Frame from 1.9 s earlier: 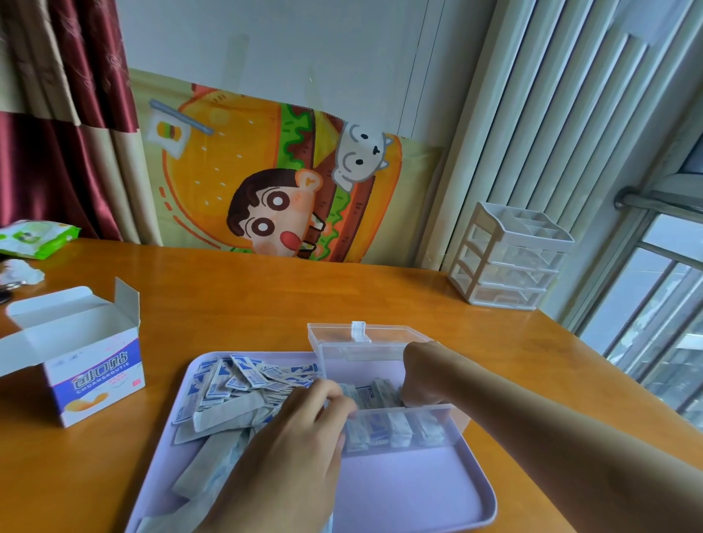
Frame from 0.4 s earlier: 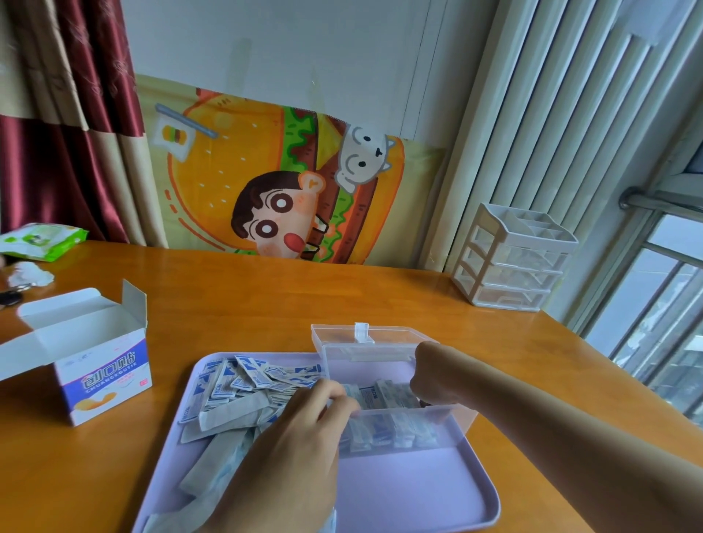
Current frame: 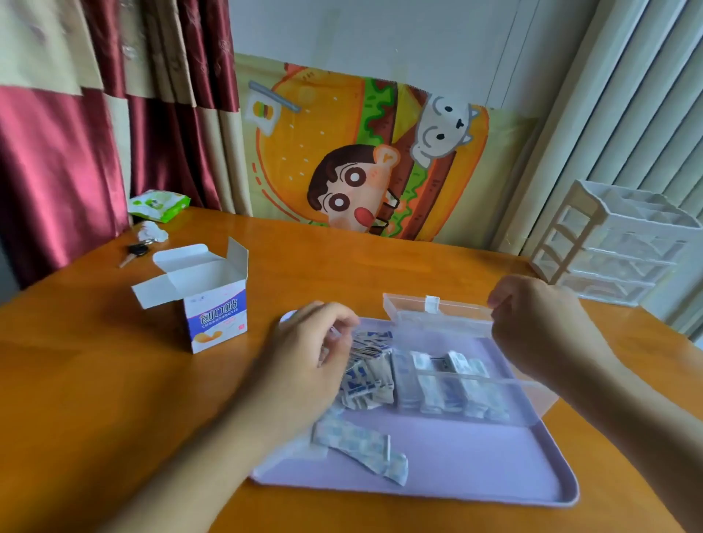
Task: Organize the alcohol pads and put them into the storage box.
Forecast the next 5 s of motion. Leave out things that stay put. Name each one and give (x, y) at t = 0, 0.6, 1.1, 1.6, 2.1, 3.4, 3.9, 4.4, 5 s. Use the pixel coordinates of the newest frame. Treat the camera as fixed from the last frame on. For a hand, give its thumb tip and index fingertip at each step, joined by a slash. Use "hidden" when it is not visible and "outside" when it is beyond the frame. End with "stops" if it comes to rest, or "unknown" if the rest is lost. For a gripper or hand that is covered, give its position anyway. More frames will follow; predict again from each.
bunch of pale blue wrapped pads: (360, 445) (360, 445) (360, 445) (360, 445) (360, 445) (258, 329) (262, 334) (283, 331) (294, 334)
blue and white flat packet: hidden hidden (305, 385) (282, 358) (290, 328) (295, 398) (295, 398) hidden hidden
blue and white flat packet: hidden hidden hidden (293, 379) (303, 350) (282, 412) stops
left hand: (349, 333)/(364, 329) (324, 411)/(297, 386) (281, 377)/(284, 388) (280, 363)/(280, 364) (289, 343)/(287, 345) (271, 333)/(291, 342) (279, 334)/(297, 349) (306, 336)/(304, 358) (310, 340)/(300, 367)
right hand: (515, 320)/(490, 314) (328, 437)/(341, 405) (345, 439)/(350, 425) (345, 423)/(346, 395) (326, 345)/(336, 366) (352, 452)/(364, 422) (394, 425)/(411, 432) (314, 340)/(320, 368) (315, 350)/(316, 371)

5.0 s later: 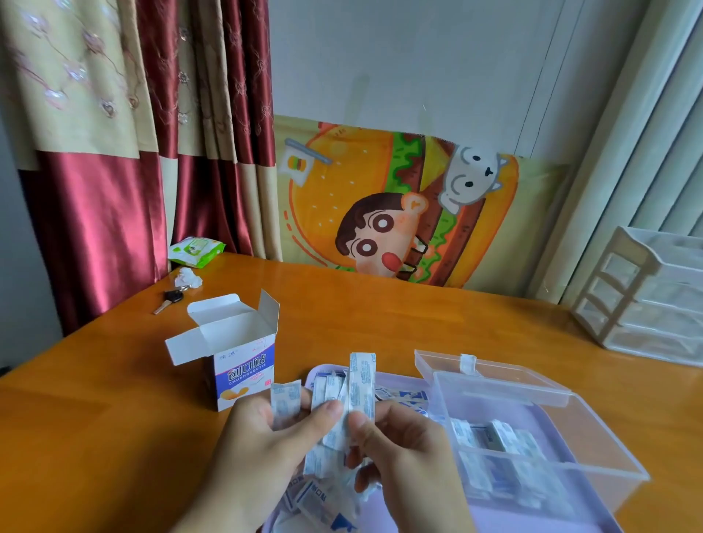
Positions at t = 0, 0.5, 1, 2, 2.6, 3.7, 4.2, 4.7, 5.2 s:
bunch of pale blue wrapped pads: (330, 409) (323, 415) (321, 412) (338, 415) (337, 415) (299, 409) (269, 400) (274, 396) (274, 396)
left hand: (343, 408)/(333, 442) (336, 412)/(315, 439) (333, 401)/(310, 445) (323, 393)/(332, 412) (330, 396)/(340, 411) (310, 383)/(330, 396) (281, 382)/(296, 385) (287, 374)/(302, 392) (286, 374)/(301, 395)
right hand: (347, 418)/(349, 445) (340, 428)/(345, 448) (338, 434)/(344, 462) (356, 417)/(361, 444) (354, 418)/(362, 439) (346, 437)/(325, 390) (340, 523)/(348, 498) outside/(314, 480) outside/(313, 507)

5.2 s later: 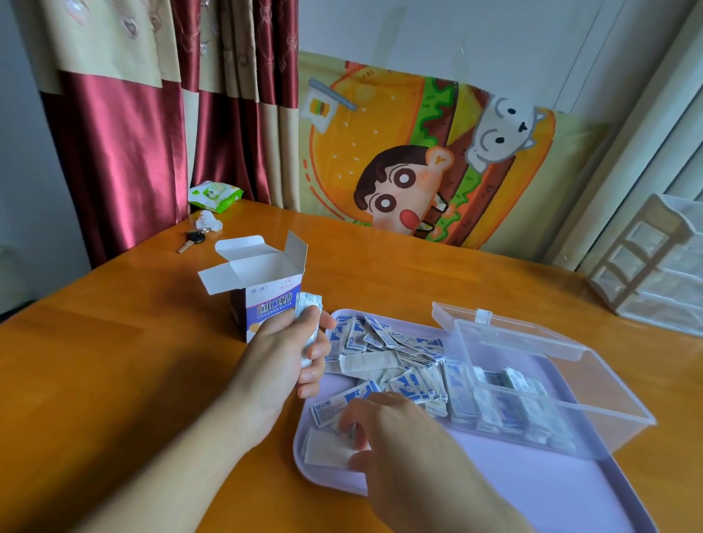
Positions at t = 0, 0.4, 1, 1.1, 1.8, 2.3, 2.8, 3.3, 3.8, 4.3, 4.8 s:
blue and white flat packet: (344, 402) (344, 402) (344, 402) (344, 402) (344, 402) (344, 402) (344, 402) (344, 402) (338, 403) (358, 445) (352, 463)
blue and white flat packet: hidden hidden (408, 440) (408, 440) (408, 440) (408, 440) (408, 440) (410, 443) (356, 470) (356, 470) hidden
white-backed blue printed packet: (332, 449) (329, 446) (369, 401) (370, 362) (366, 331) (390, 366) (342, 460) (342, 460) (342, 460) (342, 460) hidden
left hand: (317, 309)/(331, 329) (318, 309)/(332, 330) (314, 308)/(327, 327) (319, 309)/(327, 330) (360, 340)/(337, 351) (317, 302)/(330, 316) (321, 311)/(336, 327) (322, 313)/(338, 330) (320, 312)/(336, 329) (317, 309)/(331, 325) (317, 311)/(331, 327)
right hand: (350, 450)/(340, 426) (326, 452)/(303, 412) (352, 390)/(354, 391) (373, 349)/(379, 360) (393, 368)/(381, 347) (395, 364)/(392, 382) (438, 416)/(408, 411) (428, 454)/(428, 452) (348, 402)/(340, 383) (378, 408)/(359, 419) (393, 400)/(336, 381)

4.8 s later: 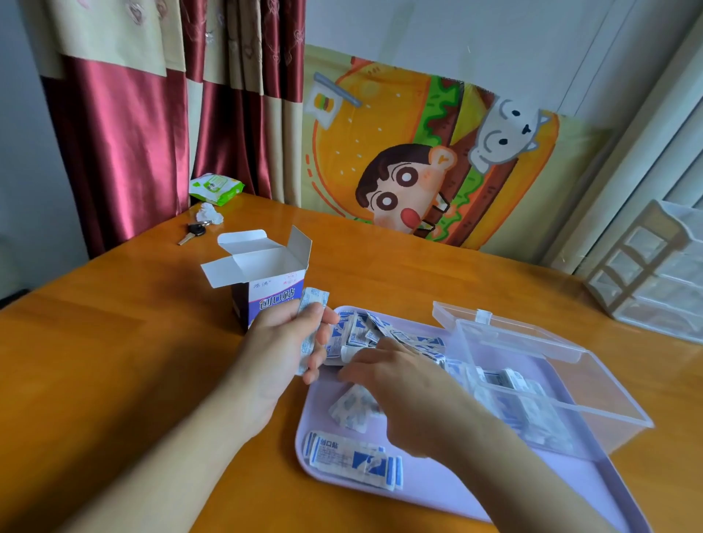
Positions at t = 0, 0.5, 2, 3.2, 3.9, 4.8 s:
bunch of pale blue wrapped pads: (311, 327) (304, 324) (361, 346) (369, 348) (370, 347) (380, 347)
left hand: (321, 307)/(334, 324) (313, 301)/(329, 318) (353, 328)/(363, 322) (351, 329)/(369, 327) (356, 336)/(364, 320) (354, 324)/(374, 350)
right hand: (394, 398)/(338, 378) (360, 395)/(350, 394) (368, 340)/(367, 344) (380, 338)/(374, 341) (382, 337)/(375, 346) (395, 334)/(383, 337)

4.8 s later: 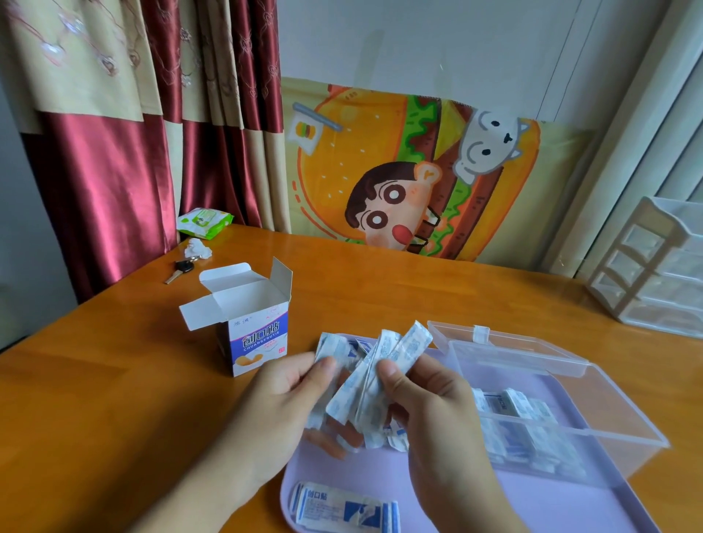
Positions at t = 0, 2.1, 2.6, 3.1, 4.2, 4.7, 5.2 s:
bunch of pale blue wrapped pads: (365, 381) (338, 387) (290, 364) (290, 360) (300, 361) (304, 362) (302, 367)
left hand: (334, 359)/(358, 385) (348, 377)/(355, 381) (300, 355)/(316, 360) (299, 352)/(312, 361) (307, 357)/(318, 367) (328, 339)/(334, 367) (313, 354)/(326, 371)
right hand: (380, 366)/(368, 370) (333, 413)/(350, 404) (391, 393)/(373, 339) (356, 450)/(334, 424) (344, 461)/(374, 453) (356, 410)/(362, 443) (365, 463)/(363, 443)

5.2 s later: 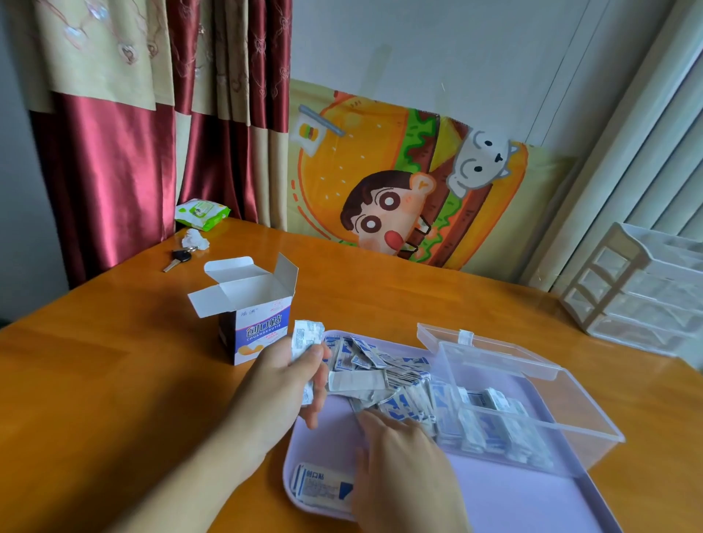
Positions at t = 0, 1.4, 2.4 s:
bunch of pale blue wrapped pads: (306, 357) (324, 362) (308, 357)
left hand: (317, 346)/(328, 362) (346, 354)/(353, 362) (315, 349)/(328, 363)
right hand: (362, 447)/(360, 430) (327, 394)/(327, 405) (385, 436)/(383, 430)

